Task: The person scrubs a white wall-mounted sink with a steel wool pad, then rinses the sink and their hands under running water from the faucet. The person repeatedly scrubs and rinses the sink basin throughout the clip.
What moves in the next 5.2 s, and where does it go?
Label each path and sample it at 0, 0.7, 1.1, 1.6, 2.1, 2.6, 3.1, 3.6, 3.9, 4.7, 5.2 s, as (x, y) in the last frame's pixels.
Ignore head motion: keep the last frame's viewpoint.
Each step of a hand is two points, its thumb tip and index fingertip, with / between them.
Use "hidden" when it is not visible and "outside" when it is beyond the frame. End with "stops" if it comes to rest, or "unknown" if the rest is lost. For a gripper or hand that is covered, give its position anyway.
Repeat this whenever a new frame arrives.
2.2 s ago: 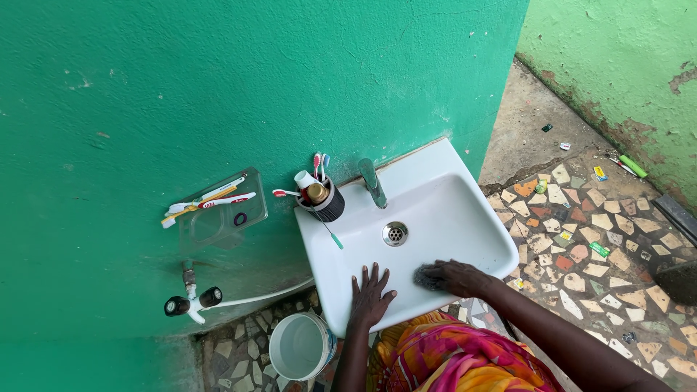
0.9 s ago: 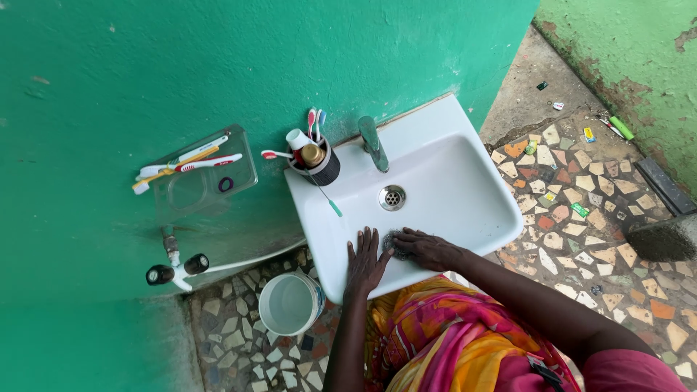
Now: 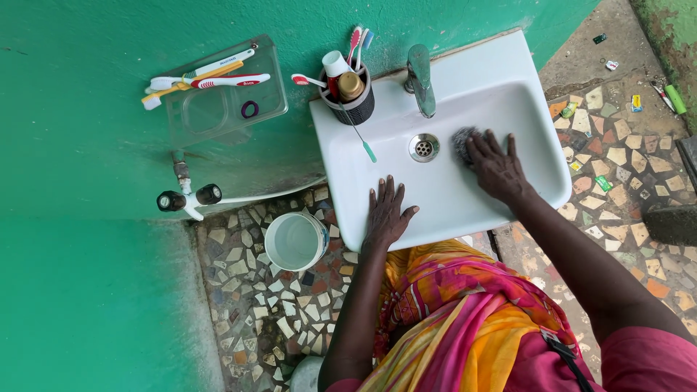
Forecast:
steel wool pad: (466, 146) (489, 151) (417, 183) (423, 178) (381, 201) (418, 157) (422, 161) (450, 186) (438, 185) (391, 177) (429, 196)
left hand: (418, 208)/(400, 183) (415, 205)/(396, 179) (423, 208)/(416, 178) (433, 199)/(430, 174) (397, 220)/(392, 199) (436, 176)/(431, 148) (432, 181)/(435, 156) (454, 205)/(462, 183) (444, 203)/(450, 183) (406, 197)/(404, 172) (431, 210)/(432, 183)
right hand: (477, 166)/(471, 141) (504, 168)/(487, 145) (428, 203)/(422, 183) (484, 194)/(489, 183) (484, 192)/(487, 182) (483, 192)/(485, 183) (484, 195)/(487, 189) (484, 193)/(486, 187) stops

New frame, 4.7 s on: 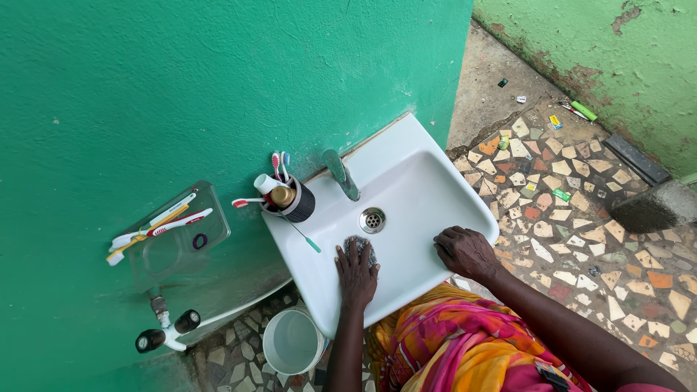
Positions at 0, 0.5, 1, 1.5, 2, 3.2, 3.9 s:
steel wool pad: (358, 252) (397, 259) (376, 268) (391, 262) (421, 207) (412, 253) (415, 242)
left hand: (378, 266)/(369, 243) (402, 271)/(396, 245) (374, 272)/(359, 247) (392, 281)/(376, 260) (372, 280)/(360, 270) (612, 301)/(605, 280) (374, 285)/(364, 281)
right hand: (439, 246)/(441, 242) (435, 247)/(439, 238) (387, 295)/(370, 264) (407, 262)/(401, 250) (427, 232)/(412, 210) (422, 262)/(410, 242) (425, 250)/(415, 232)

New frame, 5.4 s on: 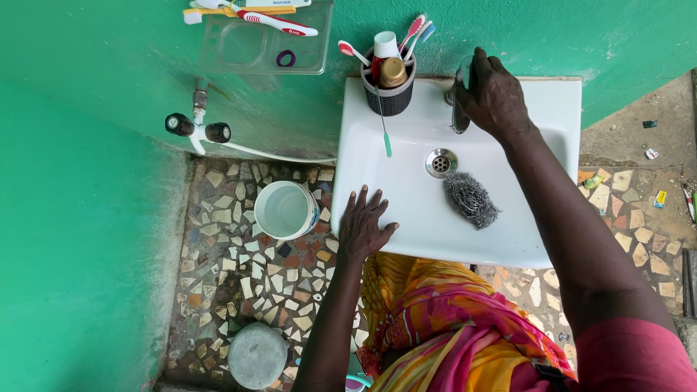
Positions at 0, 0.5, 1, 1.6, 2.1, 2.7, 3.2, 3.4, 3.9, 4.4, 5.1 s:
steel wool pad: (470, 199) (470, 199) (470, 199) (470, 199) (470, 199) (452, 177) (500, 125) (518, 88) (525, 100) stops
chrome faucet lever handle: (466, 76) (478, 64) (486, 65) stops
left hand: (397, 225)/(384, 201) (399, 225)/(384, 201) (402, 223)/(386, 201) (402, 214)/(380, 186) (405, 218)/(386, 197) (400, 218)/(385, 200) (397, 216)/(383, 200) (397, 216)/(384, 200) (393, 213)/(383, 202) (350, 206)/(331, 183) (394, 234)/(380, 208)
right hand: (458, 89)/(482, 46) (480, 76)/(456, 60) (463, 142)/(452, 141) (418, 162)/(405, 167) (462, 243)/(451, 220) (448, 177)/(455, 157) (501, 122)/(513, 108) (510, 110)/(531, 72) (453, 131)/(448, 131) (348, 170)/(349, 147) (467, 212)/(492, 182)

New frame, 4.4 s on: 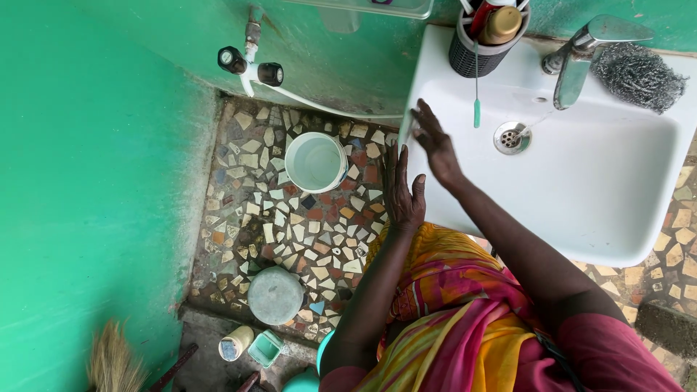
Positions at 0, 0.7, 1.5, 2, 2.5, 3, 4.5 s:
steel wool pad: (638, 76) (638, 76) (638, 76) (638, 76) (550, 130) (462, 154) (462, 154)
left hand: (423, 174)/(403, 145) (458, 210)/(442, 180) (463, 209)/(451, 184) (462, 205)/(451, 184) (463, 202)/(452, 182) (461, 201)/(451, 182) (457, 199)/(448, 182)
right hand: (420, 134)/(424, 109) (539, 198)/(574, 170) (544, 110)/(541, 112) (596, 110)/(592, 97) (556, 147)/(560, 121) (537, 111)/(534, 106) (506, 224)/(517, 197)

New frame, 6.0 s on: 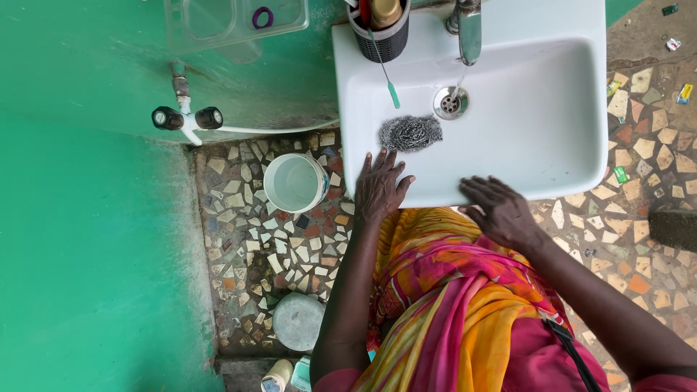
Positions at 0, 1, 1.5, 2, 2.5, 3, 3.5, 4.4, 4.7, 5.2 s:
left hand: (413, 176)/(402, 164) (403, 173)/(392, 156) (402, 171)/(392, 157) (401, 171)/(391, 159) (400, 168)/(392, 158) (401, 169)/(393, 159) (401, 169)/(392, 160) (313, 173)/(329, 146) (357, 169)/(334, 147) (366, 173)/(358, 142)
right hand: (464, 210)/(463, 185) (448, 71)/(442, 77) (450, 60)/(443, 50) (474, 58)/(467, 59) (497, 30)/outside (573, 64)/(624, 29) (517, 113)/(515, 99) (357, 202)/(332, 179) (438, 210)/(426, 191) (515, 153)/(511, 150)

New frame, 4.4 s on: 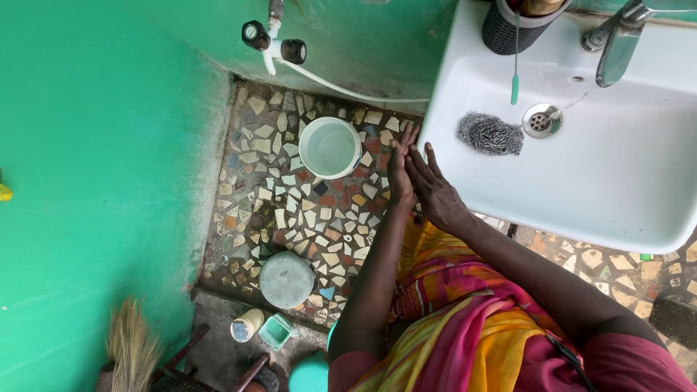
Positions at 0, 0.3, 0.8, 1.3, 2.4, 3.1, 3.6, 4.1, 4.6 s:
left hand: (388, 140)/(409, 120) (428, 152)/(418, 122) (434, 160)/(442, 126) (447, 159)/(444, 130) (434, 152)/(435, 118) (433, 141)/(411, 117) (435, 150)/(435, 114) (457, 162)/(458, 137) (456, 161)/(456, 139)
right hand: (421, 184)/(408, 153) (491, 220)/(487, 198) (596, 192)/(589, 188) (571, 240)/(575, 224) (522, 102)/(517, 110) (421, 166)/(428, 128) (578, 215)/(580, 185) (575, 92)/(563, 91) (606, 88)/(588, 76)

